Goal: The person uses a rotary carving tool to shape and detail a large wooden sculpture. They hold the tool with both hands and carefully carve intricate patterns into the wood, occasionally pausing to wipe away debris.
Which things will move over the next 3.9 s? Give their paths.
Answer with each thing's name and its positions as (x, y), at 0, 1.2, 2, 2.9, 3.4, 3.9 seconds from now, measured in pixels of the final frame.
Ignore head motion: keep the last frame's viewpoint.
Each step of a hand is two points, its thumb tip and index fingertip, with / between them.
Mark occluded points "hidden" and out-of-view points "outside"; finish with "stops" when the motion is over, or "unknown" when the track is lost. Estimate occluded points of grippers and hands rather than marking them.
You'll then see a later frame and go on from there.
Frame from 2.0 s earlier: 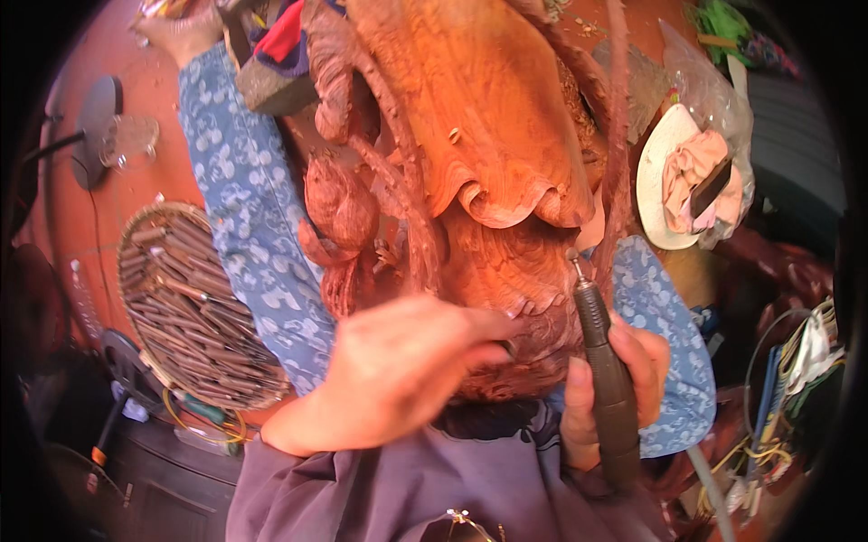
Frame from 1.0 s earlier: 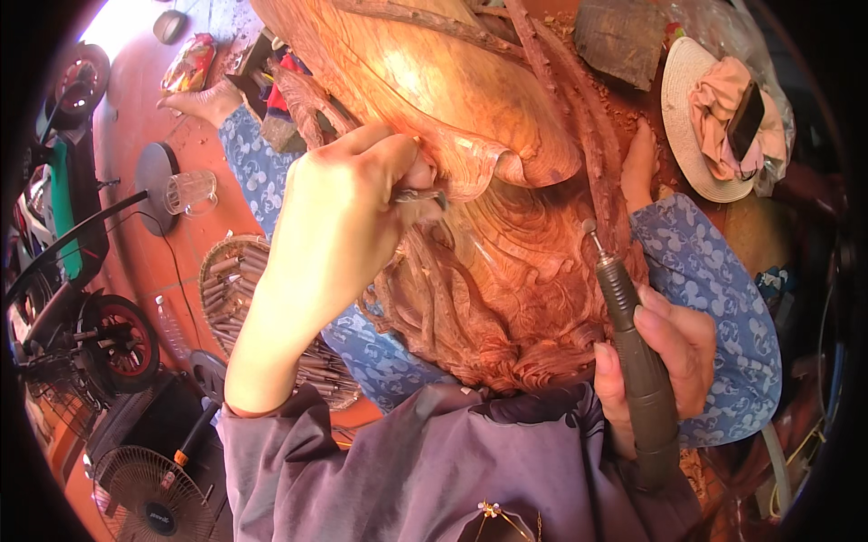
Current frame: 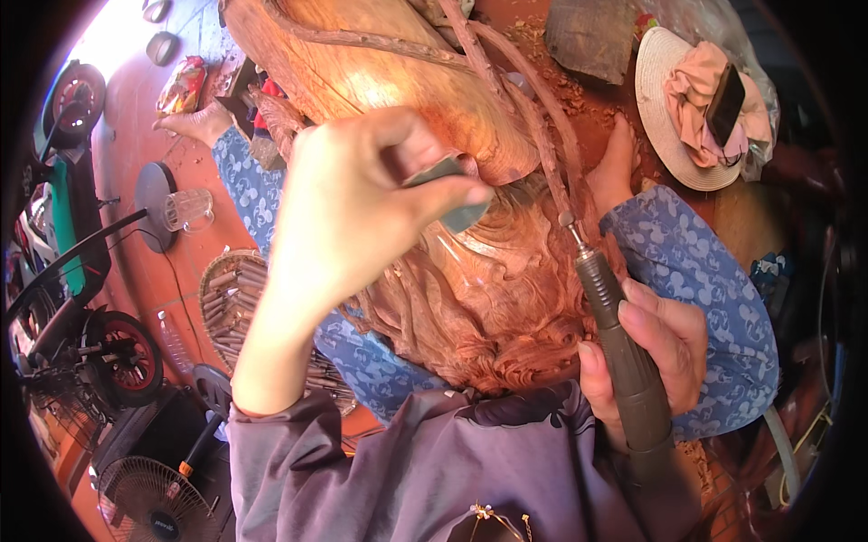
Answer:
dark rotary carving handpiece: (628, 359) (654, 361) (652, 363) (604, 367) (587, 361) (561, 352)
small gray sandpaper piece: (456, 194) (196, 155) hidden hidden hidden hidden
round-headed burr bit: (568, 224) (615, 223) (609, 232) (546, 268) (523, 266) (507, 251)
left hand: (462, 186)/(423, 182) (179, 163)/(183, 158) (437, 228)/(360, 188) (567, 409)/(593, 365) (570, 355)/(606, 338) (531, 324)/(579, 322)
right hand: (579, 337)/(618, 306) (603, 347)/(658, 305) (617, 348)/(656, 298) (563, 364)/(590, 314) (540, 348)/(562, 305) (521, 327)/(533, 293)

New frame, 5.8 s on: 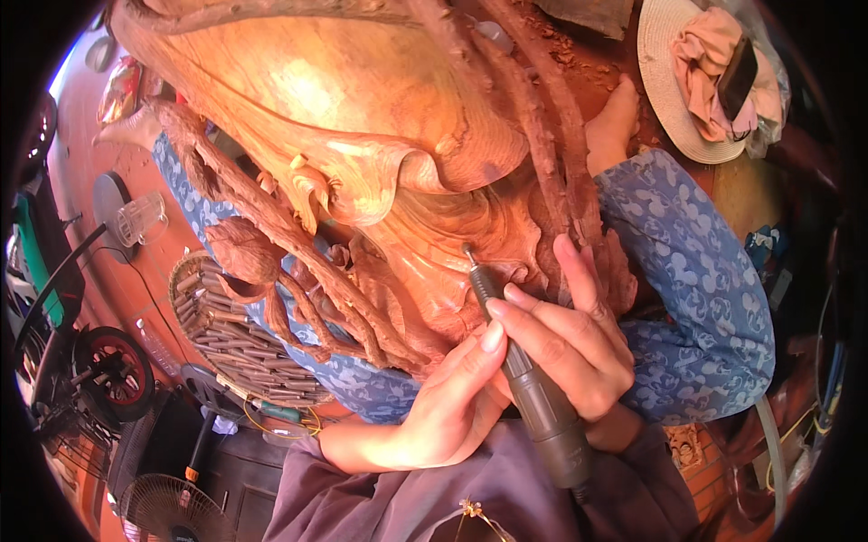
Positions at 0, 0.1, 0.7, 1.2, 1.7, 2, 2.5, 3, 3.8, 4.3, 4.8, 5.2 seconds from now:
dark rotary carving handpiece: (532, 379) (531, 379) (551, 421) (528, 443) (497, 429) (488, 443) (525, 436) (587, 407) (525, 397) (535, 387) (525, 401) (536, 418)
round-headed burr bit: (468, 251) (466, 253) (489, 306) (456, 361) (497, 405) (485, 397) (468, 386) (551, 329) (451, 360) (467, 340) (500, 372) (529, 399)
left hand: (476, 325)/(535, 313) (472, 331)/(534, 314) (518, 402)/(549, 378) (501, 445)/(526, 402) (480, 435)/(506, 393) (461, 460)/(483, 421) (511, 431)/(529, 408) (591, 426)/(591, 391) (571, 430)/(523, 399) (579, 397)/(537, 385) (563, 393)/(522, 409) (570, 418)/(519, 422)
right hand: (509, 331)/(502, 300) (510, 337)/(501, 306) (546, 398)/(538, 372) (581, 433)/(598, 421) (642, 373)/(651, 377) (598, 350)/(608, 354) (612, 355)/(618, 361) (595, 454)/(598, 374) (514, 429)/(541, 386) (525, 419)/(548, 379) (517, 426)/(541, 402) (514, 430)/(552, 400)

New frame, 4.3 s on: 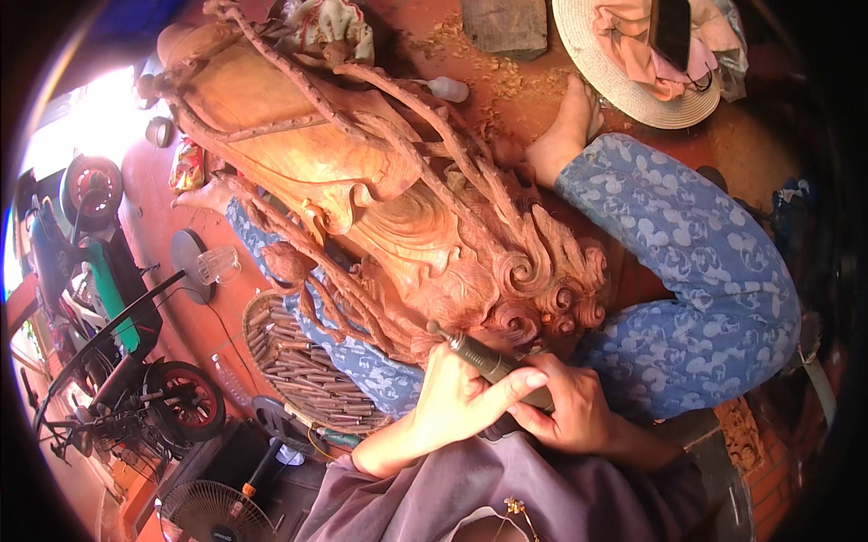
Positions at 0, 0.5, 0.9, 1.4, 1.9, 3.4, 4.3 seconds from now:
dark rotary carving handpiece: (505, 373) (503, 390) (518, 409) (508, 410) (492, 431) (516, 436) (515, 436)
round-headed burr bit: (435, 329) (453, 349) (471, 369) (457, 375) (443, 399) hidden hidden
left hand: (540, 378)/(510, 373) (536, 380)/(505, 400) (543, 404)/(503, 413) (537, 407)/(490, 416) (523, 435)/(507, 422) (541, 426)/(535, 424) (538, 425)/(529, 427)
right hand: (504, 408)/(519, 366) (506, 419)/(530, 397) (508, 427)/(535, 392) (496, 427)/(522, 385) (472, 456)/(470, 444) (819, 358)/(822, 359) (813, 324)/(816, 316)

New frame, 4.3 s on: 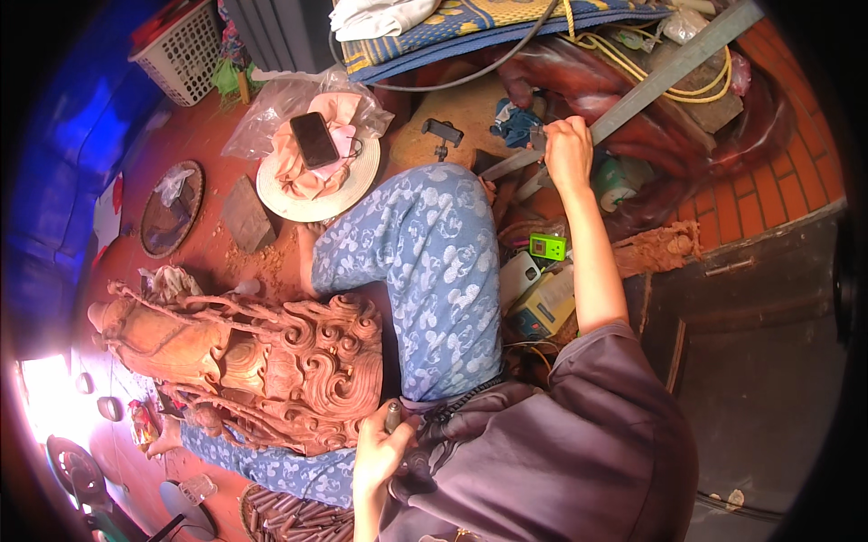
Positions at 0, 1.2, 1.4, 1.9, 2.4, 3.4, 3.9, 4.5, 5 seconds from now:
dark rotary carving handpiece: (404, 440) (386, 421) (384, 414) (339, 419) (340, 424) (303, 448) (321, 452) (335, 448) (285, 414)
slim tapered burr bit: hidden (357, 394) (356, 398) (277, 384) (270, 406) (226, 441) (245, 448) (265, 408) (249, 377)
left hand: (412, 420)/(408, 427) (401, 416)/(404, 416) (401, 413)/(404, 411) (311, 408)/(324, 391) (315, 436)/(322, 404) (234, 459)/(240, 432) (253, 461)/(262, 439) (268, 428)/(285, 412) (250, 398)/(272, 387)
right hand: (552, 136)/(547, 130) (354, 382)/(341, 380) (359, 385)/(340, 381) (356, 430)/(338, 403) (361, 410)/(382, 447) (537, 314)/(557, 315) (539, 325)/(560, 329) (396, 386)/(379, 388) (289, 447)/(285, 438)

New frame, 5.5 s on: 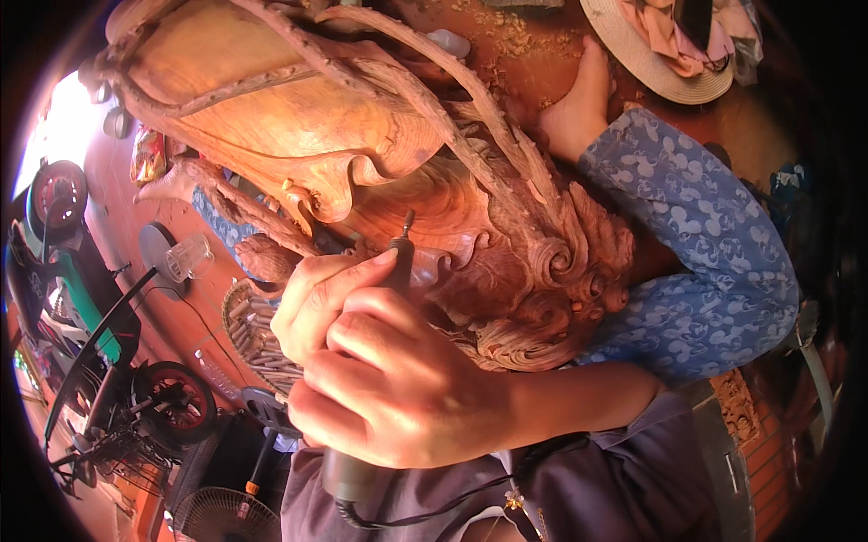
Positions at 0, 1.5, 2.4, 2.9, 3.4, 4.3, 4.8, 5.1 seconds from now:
dark rotary carving handpiece: (369, 373) (378, 307) (385, 289) (392, 303) (391, 294) (460, 386) (583, 304) (560, 296)
slim tapered burr bit: (408, 221) (453, 203) (455, 198) (456, 196) (444, 211) (421, 243) (474, 200) (480, 189)
left hand: (393, 289)/(376, 245) (402, 279)/(417, 228) (410, 257)/(413, 206) (410, 270)/(421, 217) (406, 268)/(418, 210) (452, 335)/(444, 284) (526, 295)/(527, 244) (520, 329)/(531, 277)
right hand: (335, 410)/(337, 395) (308, 363)/(346, 344) (327, 347)/(349, 325) (320, 360)/(352, 342) (328, 351)/(357, 333) (419, 411)/(425, 397) (550, 297)/(546, 268) (529, 278)/(516, 257)

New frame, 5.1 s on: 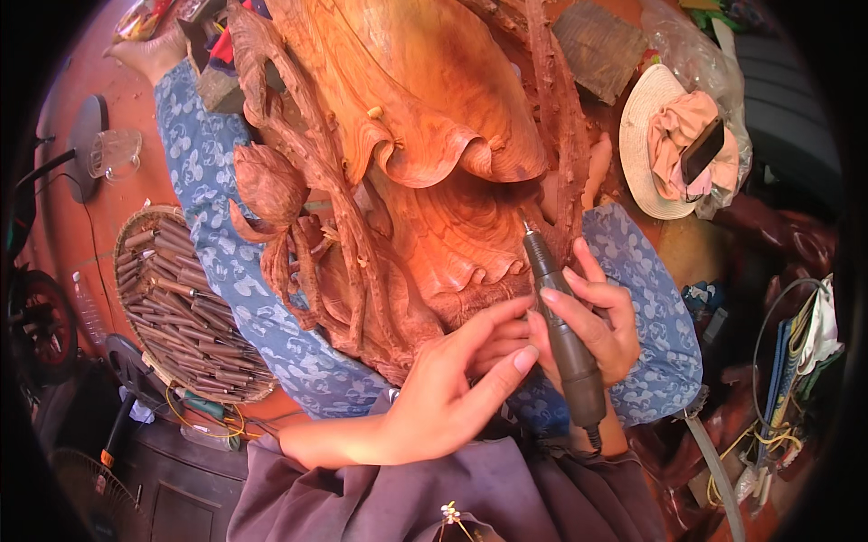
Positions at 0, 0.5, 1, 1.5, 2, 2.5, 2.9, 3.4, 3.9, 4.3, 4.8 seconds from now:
dark rotary carving handpiece: (566, 332) (539, 330) (555, 330) (578, 307) (580, 313) (581, 298) (575, 297) (566, 315) (542, 333) (551, 365) (405, 352)
slim tapered burr bit: (523, 218) (504, 216) (483, 231) (499, 216) (486, 230) (499, 216) (498, 212) (501, 221) (495, 224) (523, 231) (482, 217)
left hand: (534, 353)/(540, 310) (518, 310)/(557, 312) (537, 329)/(558, 330) (560, 295)/(567, 325) (568, 308)/(585, 283) (566, 284)/(586, 281) (560, 283)/(583, 280) (552, 308)/(568, 289) (522, 317)/(546, 304) (471, 337)/(491, 288) (428, 290)/(442, 234)
right hand: (529, 310)/(545, 289) (500, 316)/(517, 285) (509, 330)/(531, 291) (529, 313)/(552, 262) (528, 325)/(553, 266) (535, 310)/(560, 258) (528, 309)/(558, 255) (524, 318)/(547, 276) (502, 323)/(525, 289) (518, 347)/(534, 326) (359, 399)/(373, 391)

